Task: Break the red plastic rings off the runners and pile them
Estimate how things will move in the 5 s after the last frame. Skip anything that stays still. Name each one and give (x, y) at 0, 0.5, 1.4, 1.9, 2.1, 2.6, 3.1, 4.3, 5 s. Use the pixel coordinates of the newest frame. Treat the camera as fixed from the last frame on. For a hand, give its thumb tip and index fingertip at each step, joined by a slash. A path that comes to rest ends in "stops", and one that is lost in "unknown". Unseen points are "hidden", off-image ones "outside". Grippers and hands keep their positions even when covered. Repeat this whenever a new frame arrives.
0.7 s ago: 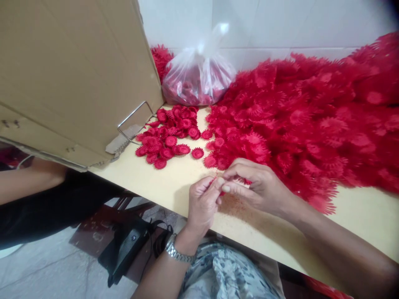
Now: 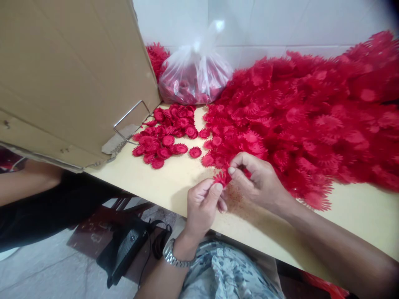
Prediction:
red spiky flower disc: (221, 179) (217, 182) (220, 195) (220, 192) (218, 188) (217, 188) (217, 180) hidden hidden
large heap of red flower pieces: (298, 120) (298, 120) (298, 120) (298, 120) (298, 120) (298, 120) (298, 120) (305, 122) (320, 102)
left hand: (219, 184)/(224, 196) (217, 183)/(219, 190) (219, 180)/(214, 200) (216, 188)/(215, 202) (218, 186)/(218, 189) (216, 179)/(209, 197) (219, 182)/(218, 195) (231, 172)/(225, 133) (261, 165)/(274, 138)
right hand: (235, 166)/(236, 172) (257, 142)/(253, 142) (222, 185)/(224, 188) (243, 159)/(244, 164) (267, 139)/(259, 141) (248, 154)/(242, 156) (228, 180)/(227, 188) (323, 187)/(353, 145) (281, 169)/(277, 140)

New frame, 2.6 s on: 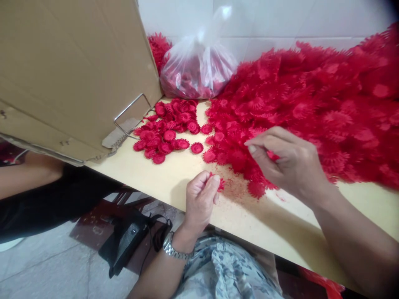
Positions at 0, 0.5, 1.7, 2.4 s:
red spiky flower disc: (219, 184) (219, 176) hidden hidden
large heap of red flower pieces: (299, 114) (299, 114) (308, 120) (320, 102)
left hand: (218, 175)/(211, 193) (221, 178)/(220, 191) (234, 168)/(228, 128) (264, 162)/(279, 134)
right hand: (253, 150)/(246, 152) (231, 176)/(230, 184) (328, 185)/(363, 142) (284, 166)/(282, 136)

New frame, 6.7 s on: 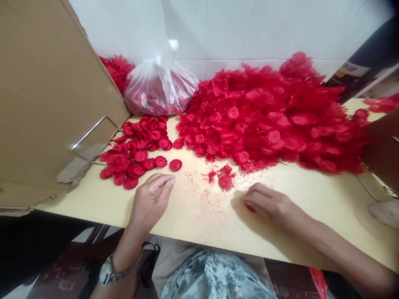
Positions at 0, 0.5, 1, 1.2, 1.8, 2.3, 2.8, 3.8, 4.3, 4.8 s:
red spiky flower disc: (175, 165) (175, 165) (175, 165) (175, 165) (175, 165) (175, 165) (177, 166) (144, 207) (174, 194) (170, 198)
thin red flower piece: (251, 207) (240, 219) (222, 193) (236, 248) (217, 247) (193, 187) (194, 178) (189, 167) (211, 172) (216, 171)
left hand: (173, 182)/(177, 181) (160, 201)/(165, 198) (172, 208)/(177, 206) (163, 217)/(169, 214) (164, 224)/(170, 221) (163, 225)/(169, 220) (171, 173)/(173, 167) (142, 204)/(136, 209) (171, 191)/(166, 194) (170, 192)/(162, 188)
right hand: (252, 204)/(246, 205) (246, 212)/(239, 219) (225, 186)/(224, 195) (241, 245)/(238, 253) (222, 239)/(222, 245) (200, 181)/(198, 187) (196, 171)/(197, 177) (189, 159)/(191, 163) (215, 166)/(214, 171) (222, 166)/(221, 173)

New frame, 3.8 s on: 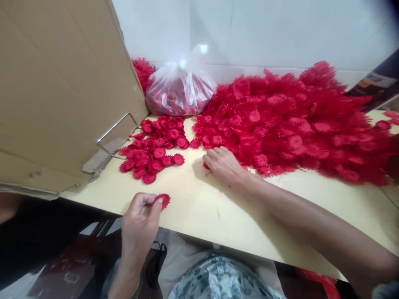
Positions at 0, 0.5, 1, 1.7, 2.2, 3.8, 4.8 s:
red spiky flower disc: (162, 201) (193, 190) (191, 194) (204, 196) (217, 199) outside outside
thin red flower piece: (207, 165) (231, 171) (236, 171) (232, 170) (234, 173) hidden hidden
left hand: (163, 197)/(156, 202) (192, 186)/(188, 189) (194, 187)/(185, 183) (214, 192)/(205, 186) (223, 191)/(220, 191) unknown
right hand: (208, 158)/(208, 162) (234, 166)/(233, 171) (243, 166)/(241, 173) (232, 168)/(233, 171) (242, 188)/(234, 188) outside outside

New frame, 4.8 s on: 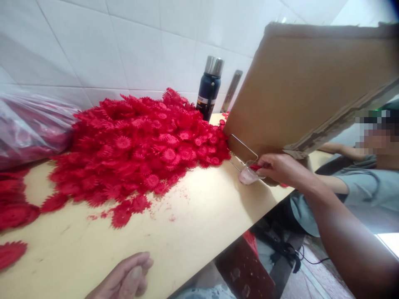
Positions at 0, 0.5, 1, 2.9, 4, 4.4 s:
red spiky flower disc: (256, 167) (258, 168) (231, 172) hidden hidden hidden
small pile of red flower discs: (12, 203) (12, 203) (12, 203) (12, 203) (12, 203) outside
right hand: (258, 170)/(260, 171) (261, 169)/(264, 170) (233, 175)/(234, 172) (26, 222)/(54, 197) (12, 231)/(16, 221) outside

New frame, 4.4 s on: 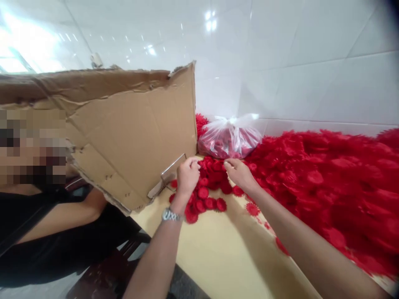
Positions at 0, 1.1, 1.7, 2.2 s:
small pile of red flower discs: (204, 187) (198, 206) (193, 203) (193, 203)
left hand: (199, 164)/(203, 163) (199, 170)/(206, 172) (155, 211)/(164, 201) (159, 215)/(167, 204)
right hand: (226, 163)/(221, 165) (210, 177)/(208, 177) (197, 163)/(198, 163) (192, 164)/(196, 165)

